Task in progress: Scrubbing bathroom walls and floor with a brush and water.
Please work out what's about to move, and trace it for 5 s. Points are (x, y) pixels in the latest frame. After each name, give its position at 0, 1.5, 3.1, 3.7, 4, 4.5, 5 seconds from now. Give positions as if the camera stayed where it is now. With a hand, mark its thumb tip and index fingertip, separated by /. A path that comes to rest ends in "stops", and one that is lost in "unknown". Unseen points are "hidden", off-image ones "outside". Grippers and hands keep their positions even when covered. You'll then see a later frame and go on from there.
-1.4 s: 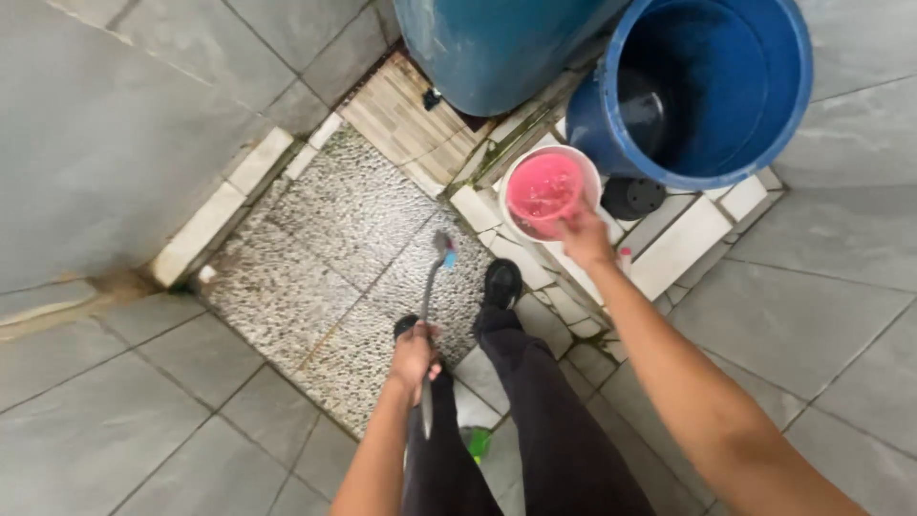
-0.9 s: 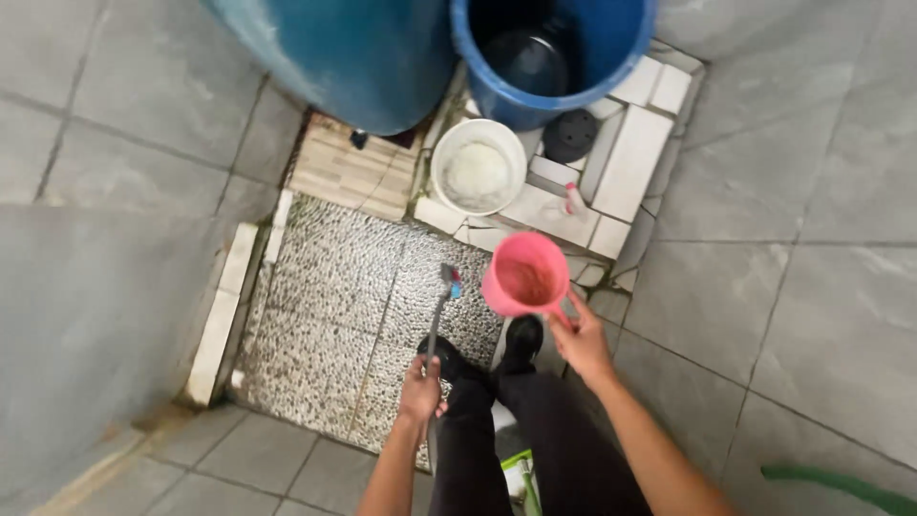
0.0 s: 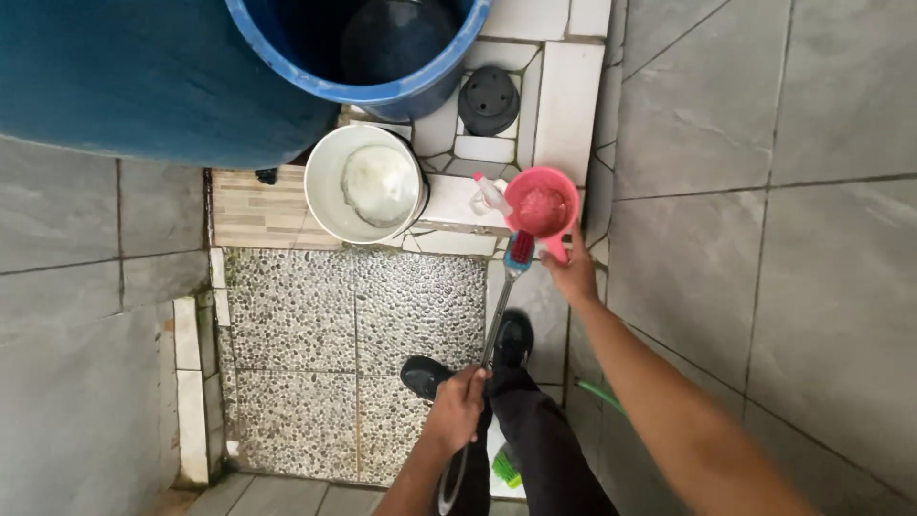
long-handled grey scrub brush: (489, 344) (628, 280) outside hidden outside outside hidden
left hand: (482, 372)/(491, 377) (415, 418)/(423, 416) outside outside outside outside unknown
right hand: (543, 254)/(576, 219) (631, 289)/(620, 295) (18, 399)/(1, 380) unknown

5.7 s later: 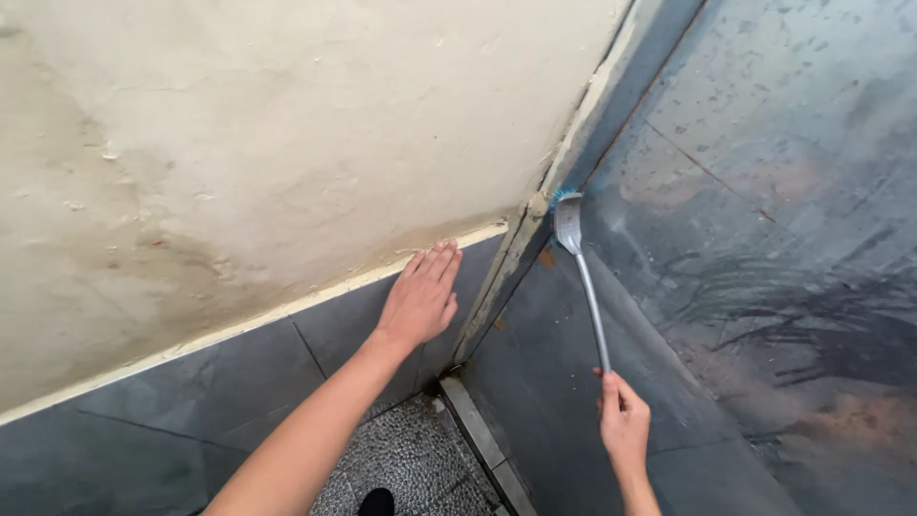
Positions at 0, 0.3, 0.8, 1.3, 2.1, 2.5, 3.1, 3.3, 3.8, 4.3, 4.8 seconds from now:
long-handled grey scrub brush: (595, 315) (511, 353) (469, 406) (356, 424) (288, 434) (295, 411) (302, 402) (303, 422) (333, 412) (270, 425) (291, 431)
left hand: (450, 296)/(453, 248) (425, 323)/(425, 269) (340, 405)/(344, 349) (228, 433)/(236, 373) (148, 464)/(172, 408) (158, 469)/(184, 420) (169, 462)/(202, 412) (196, 447)/(229, 404) (214, 452)/(249, 407) (217, 442)/(254, 399) (217, 440)/(247, 396)
right hand: (614, 376)/(610, 371) (525, 408)/(508, 413) (474, 434)/(457, 456) (350, 451)/(322, 476) (264, 489)/outside (264, 479)/(229, 496) (246, 473)/(224, 477) (258, 493)/(236, 494) (300, 460)/(265, 474) (235, 494)/outside (274, 471)/(238, 500)

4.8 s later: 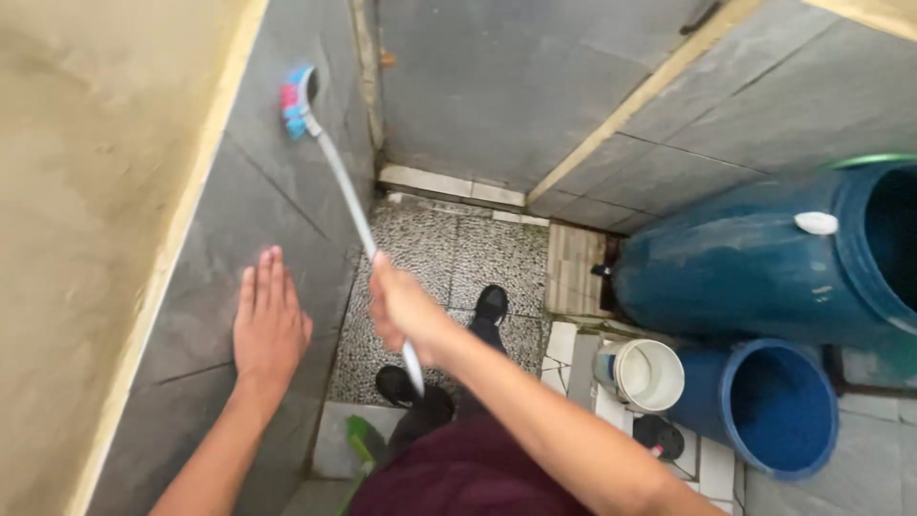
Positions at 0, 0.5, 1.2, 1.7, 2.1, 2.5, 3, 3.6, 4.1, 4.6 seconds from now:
long-handled grey scrub brush: (358, 222) (356, 255) (394, 128) (423, 101) (406, 92) (378, 121) (383, 112) (439, 207) (388, 291) (327, 282)
left hand: (300, 312)/(279, 266) (298, 313)/(272, 264) (315, 199)/(298, 149) (325, 118)/(314, 69) (334, 125)/(325, 92) (326, 148)/(320, 114) (318, 172)/(309, 133) (338, 312)/(303, 285) (345, 455)/(304, 468) (330, 450)/(299, 471)
right hand: (381, 256)/(379, 296) (379, 280)/(382, 320) (413, 142)/(415, 177) (439, 129)/(448, 164) (422, 120)/(428, 154) (395, 157)/(393, 191) (401, 152)/(400, 186) (474, 214)/(490, 242) (426, 281)/(426, 259) (357, 267)/(350, 240)

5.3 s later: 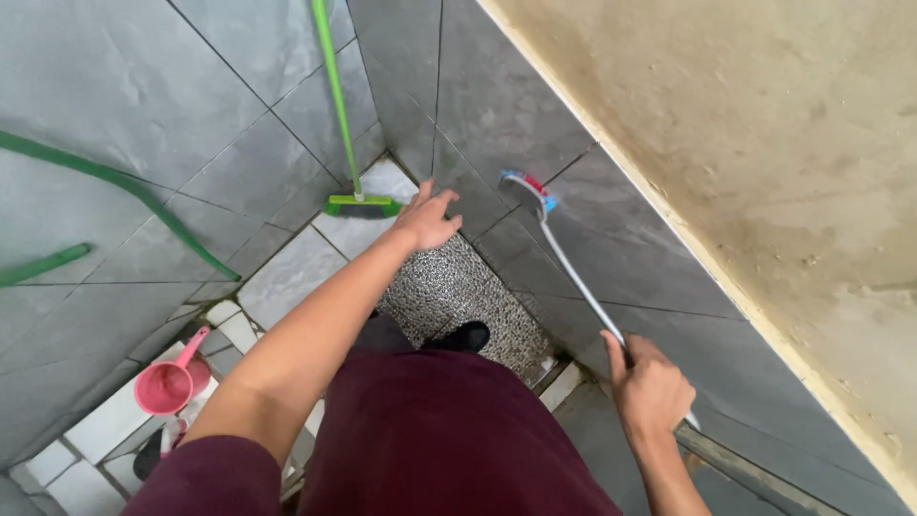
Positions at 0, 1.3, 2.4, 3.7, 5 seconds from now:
long-handled grey scrub brush: (590, 298) (477, 173) (589, 305) (622, 356) (362, 197)
left hand: (460, 221)/(454, 195) (371, 158)/(369, 130) (481, 247)/(482, 206) (500, 307)/(499, 276) (249, 214)/(235, 198)
right hand: (599, 333)/(618, 347) (484, 203)/(514, 220) (598, 345)/(619, 358) (633, 401)/(648, 408) (390, 220)/(416, 213)

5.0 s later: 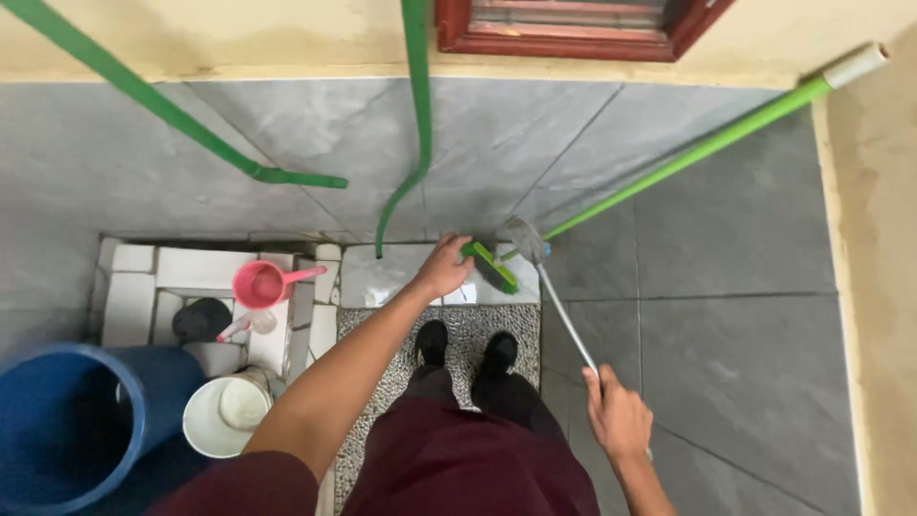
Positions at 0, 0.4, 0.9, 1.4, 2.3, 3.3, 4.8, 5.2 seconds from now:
long-handled grey scrub brush: (573, 334) (542, 214) (556, 228) (542, 244) (489, 232) (509, 214) (296, 280) (203, 217)
left hand: (473, 261)/(470, 239) (411, 236)/(398, 201) (475, 221)/(461, 184) (465, 204)/(446, 172) (367, 196)/(329, 171) (399, 206)/(364, 187) (153, 373)/(148, 359) (82, 344)/(82, 330)
right hand: (584, 374)/(603, 383) (573, 250)/(587, 254) (583, 250)/(602, 252) (567, 260)/(587, 264) (511, 257)/(535, 255) (538, 249)/(554, 243) (328, 306)/(352, 299) (234, 225)/(257, 216)

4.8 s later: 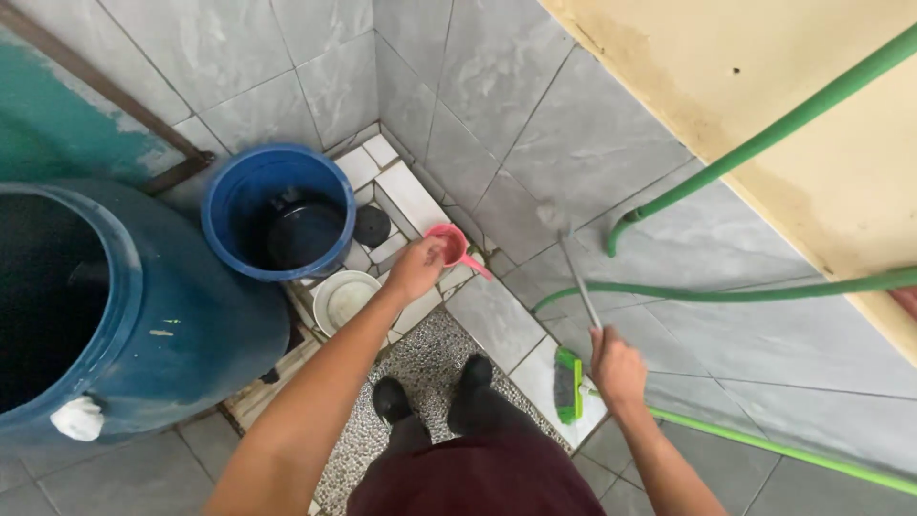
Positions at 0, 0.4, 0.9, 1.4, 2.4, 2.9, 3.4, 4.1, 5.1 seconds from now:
long-handled grey scrub brush: (585, 294) (565, 205) (561, 180) (560, 194) (506, 122) (506, 97) (507, 116) (517, 119) (523, 118)
left hand: (441, 255)/(442, 244) (443, 205)/(447, 197) (485, 156)/(484, 145) (491, 161)/(492, 145) (398, 172)/(395, 149) (398, 157)/(391, 127) (420, 148)/(413, 121) (423, 148)/(414, 118) (432, 157)/(425, 130)
right hand: (594, 330)/(604, 340) (583, 228)/(596, 235) (581, 209)/(593, 220) (568, 217)/(584, 227) (523, 137)/(542, 150) (518, 131)/(537, 145) (519, 146)/(535, 157) (534, 150)/(550, 161) (534, 142)/(550, 152)

